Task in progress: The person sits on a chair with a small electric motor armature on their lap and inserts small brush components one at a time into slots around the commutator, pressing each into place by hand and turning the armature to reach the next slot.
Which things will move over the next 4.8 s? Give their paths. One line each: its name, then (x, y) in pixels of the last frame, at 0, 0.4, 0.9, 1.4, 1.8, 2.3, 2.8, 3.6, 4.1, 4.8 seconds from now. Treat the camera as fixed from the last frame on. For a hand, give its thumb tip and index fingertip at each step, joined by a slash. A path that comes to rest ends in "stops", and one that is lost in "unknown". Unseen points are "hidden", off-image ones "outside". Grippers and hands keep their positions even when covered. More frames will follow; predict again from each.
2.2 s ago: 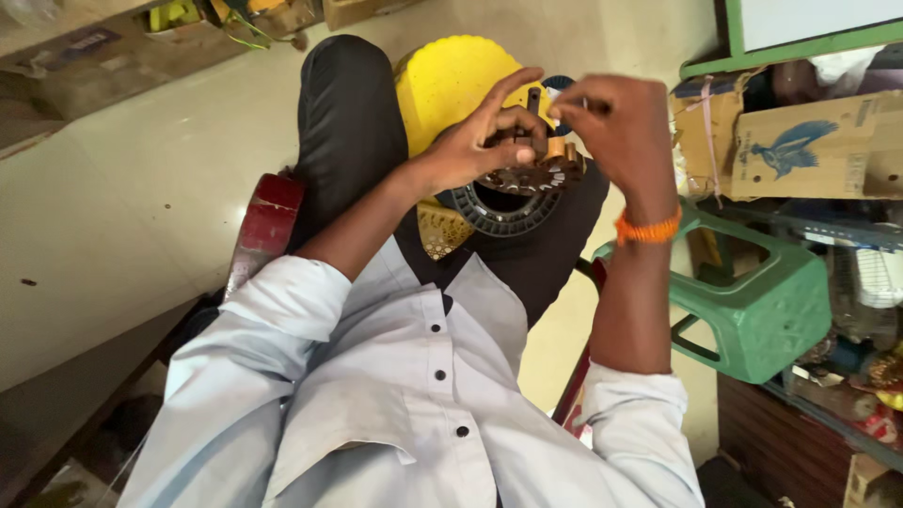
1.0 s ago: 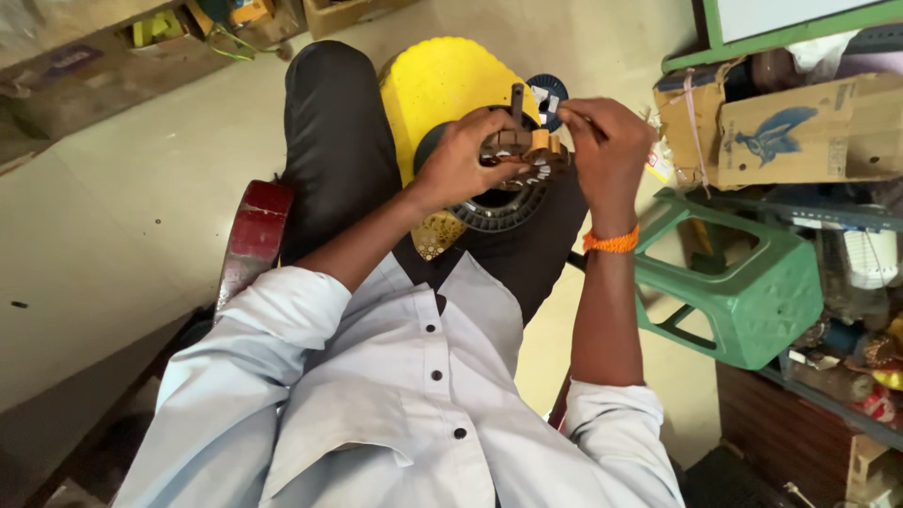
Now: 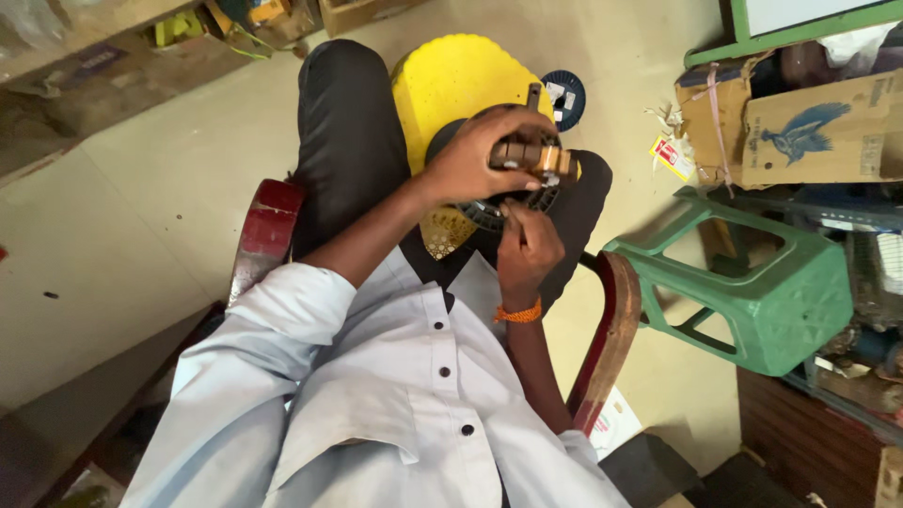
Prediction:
left hand: (533, 188)/(545, 134) (531, 169)/(528, 131) (537, 176)/(536, 136) (531, 163)/(550, 113) (533, 152)/(545, 123) (536, 168)/(529, 133) (535, 172)/(539, 97) (532, 187)/(544, 130) (532, 169)/(529, 136) (527, 164)/(542, 84)
right hand: (515, 208)/(511, 205) (588, 154)/(594, 148) (555, 105)/(557, 103) (563, 160)/(565, 153) (528, 194)/(530, 193) (597, 178)/(601, 173) (553, 97)/(555, 94) (518, 207)/(516, 206) (599, 137)/(608, 138) (567, 134)/(569, 132)

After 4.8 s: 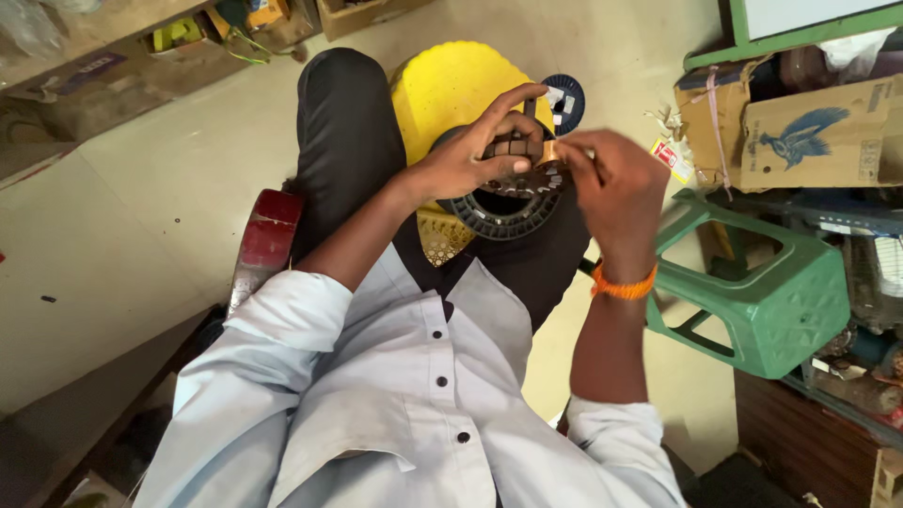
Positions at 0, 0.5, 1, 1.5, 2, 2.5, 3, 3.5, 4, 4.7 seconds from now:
left hand: (527, 171)/(541, 91) (530, 185)/(538, 140) (531, 174)/(527, 141) (529, 171)/(543, 89) (534, 195)/(544, 140) (537, 178)/(532, 142) (539, 183)/(534, 151) (538, 183)/(532, 148) (539, 186)/(535, 151) (531, 141)/(531, 61)
right hand: (566, 142)/(569, 141) (524, 216)/(525, 209) (588, 119)/(595, 114) (564, 122)/(570, 119) (509, 217)/(511, 220) (592, 145)/(598, 145) (603, 120)/(611, 119) (612, 130)/(620, 139) (594, 113)/(605, 118) (539, 78)/(552, 78)

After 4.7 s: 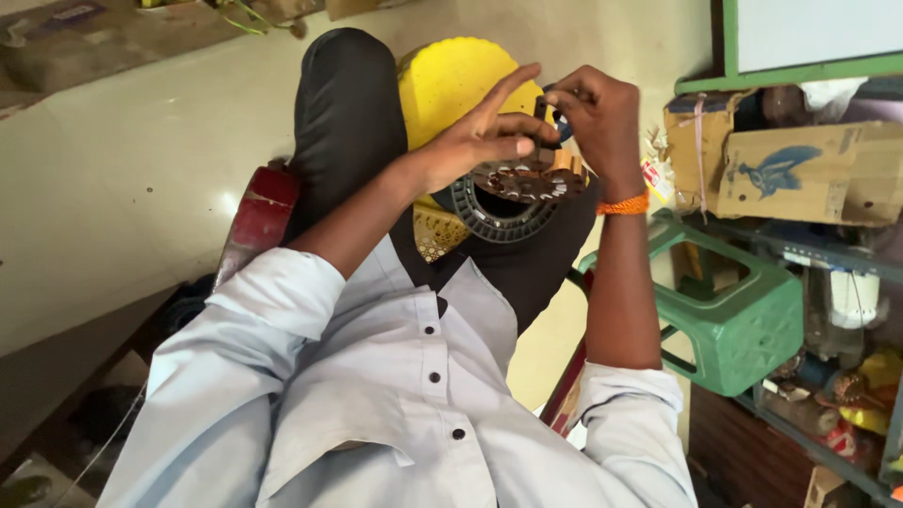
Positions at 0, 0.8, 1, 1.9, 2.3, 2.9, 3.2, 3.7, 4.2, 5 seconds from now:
left hand: (533, 147)/(540, 67) (531, 198)/(547, 152) (526, 183)/(527, 145) (535, 186)/(531, 156) (532, 184)/(527, 152) (538, 199)/(541, 148) (528, 183)/(529, 138) (532, 188)/(530, 149) (535, 174)/(543, 115) (532, 181)/(534, 140)
right hand: (545, 85)/(558, 86) (509, 225)/(511, 223) (585, 205)/(588, 197) (595, 192)/(600, 186) (602, 160)/(611, 154) (565, 249)/(559, 234) (598, 209)/(600, 197) (600, 140)/(603, 133) (584, 136)/(590, 128) (584, 208)/(583, 199)

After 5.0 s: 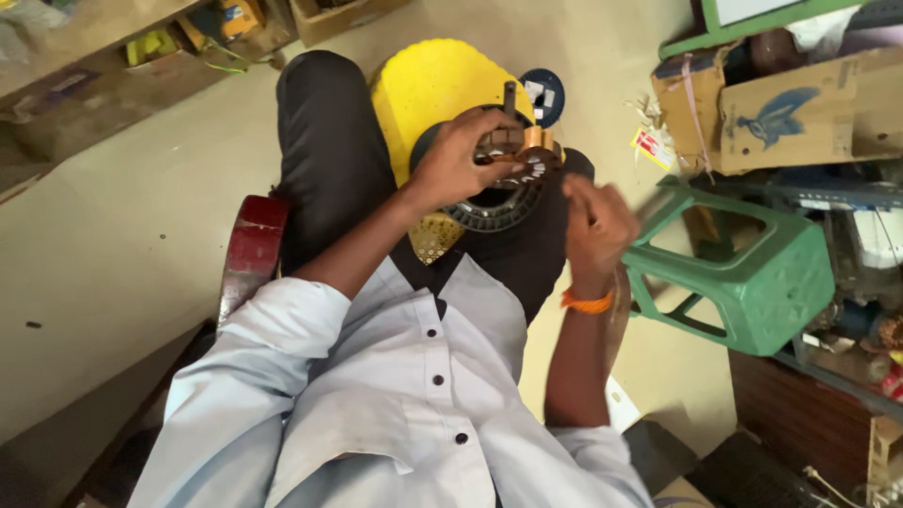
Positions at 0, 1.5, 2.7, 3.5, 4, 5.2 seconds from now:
left hand: (520, 168)/(515, 128) (522, 164)/(531, 75) (515, 171)/(516, 130) (513, 163)/(529, 86) (512, 166)/(509, 129) (510, 164)/(523, 100)
right hand: (576, 186)/(574, 178) (558, 131)/(566, 131) (552, 100)/(556, 95) (526, 176)/(527, 176) (574, 165)/(577, 161) (535, 169)/(542, 170)

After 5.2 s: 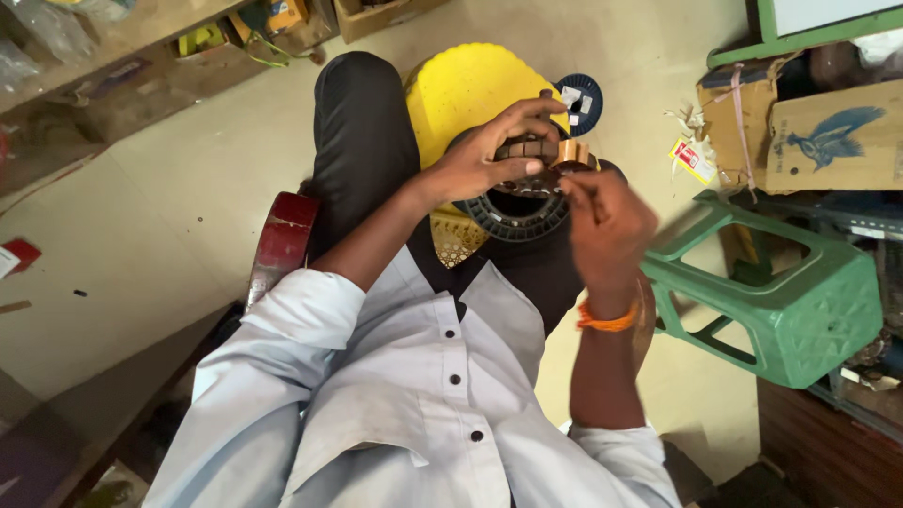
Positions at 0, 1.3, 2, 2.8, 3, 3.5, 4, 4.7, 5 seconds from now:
left hand: (540, 173)/(559, 109) (548, 172)/(558, 98) (545, 170)/(552, 125) (549, 176)/(549, 141) (553, 182)/(560, 100) (537, 171)/(552, 92) (543, 181)/(549, 135) (544, 176)/(537, 140) (539, 173)/(535, 109)
right hand: (566, 180)/(573, 182) (582, 105)/(595, 103) (538, 191)/(542, 191) (599, 131)/(608, 127) (572, 109)/(575, 107) (573, 161)/(582, 159) (530, 226)/(538, 215) (559, 124)/(560, 118) (553, 97)/(557, 92)

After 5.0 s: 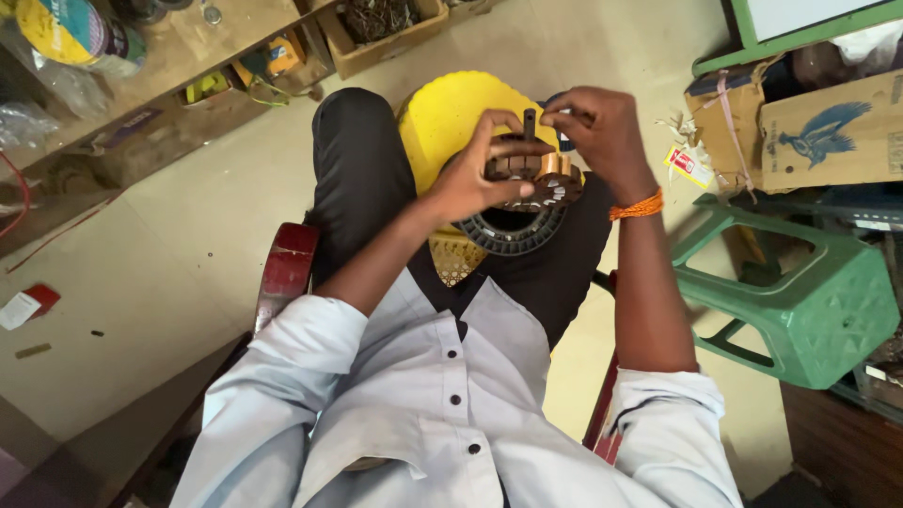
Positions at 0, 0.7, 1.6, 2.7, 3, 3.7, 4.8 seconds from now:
left hand: (531, 188)/(522, 128) (533, 200)/(532, 147) (530, 175)/(520, 94) (537, 183)/(529, 152) (535, 169)/(526, 92) (531, 175)/(534, 94) (547, 190)/(528, 169)
right hand: (539, 115)/(543, 111) (517, 227)/(518, 224) (549, 112)/(553, 107) (594, 140)/(599, 136) (558, 124)/(559, 121) (545, 211)/(544, 204) (606, 182)/(616, 175)

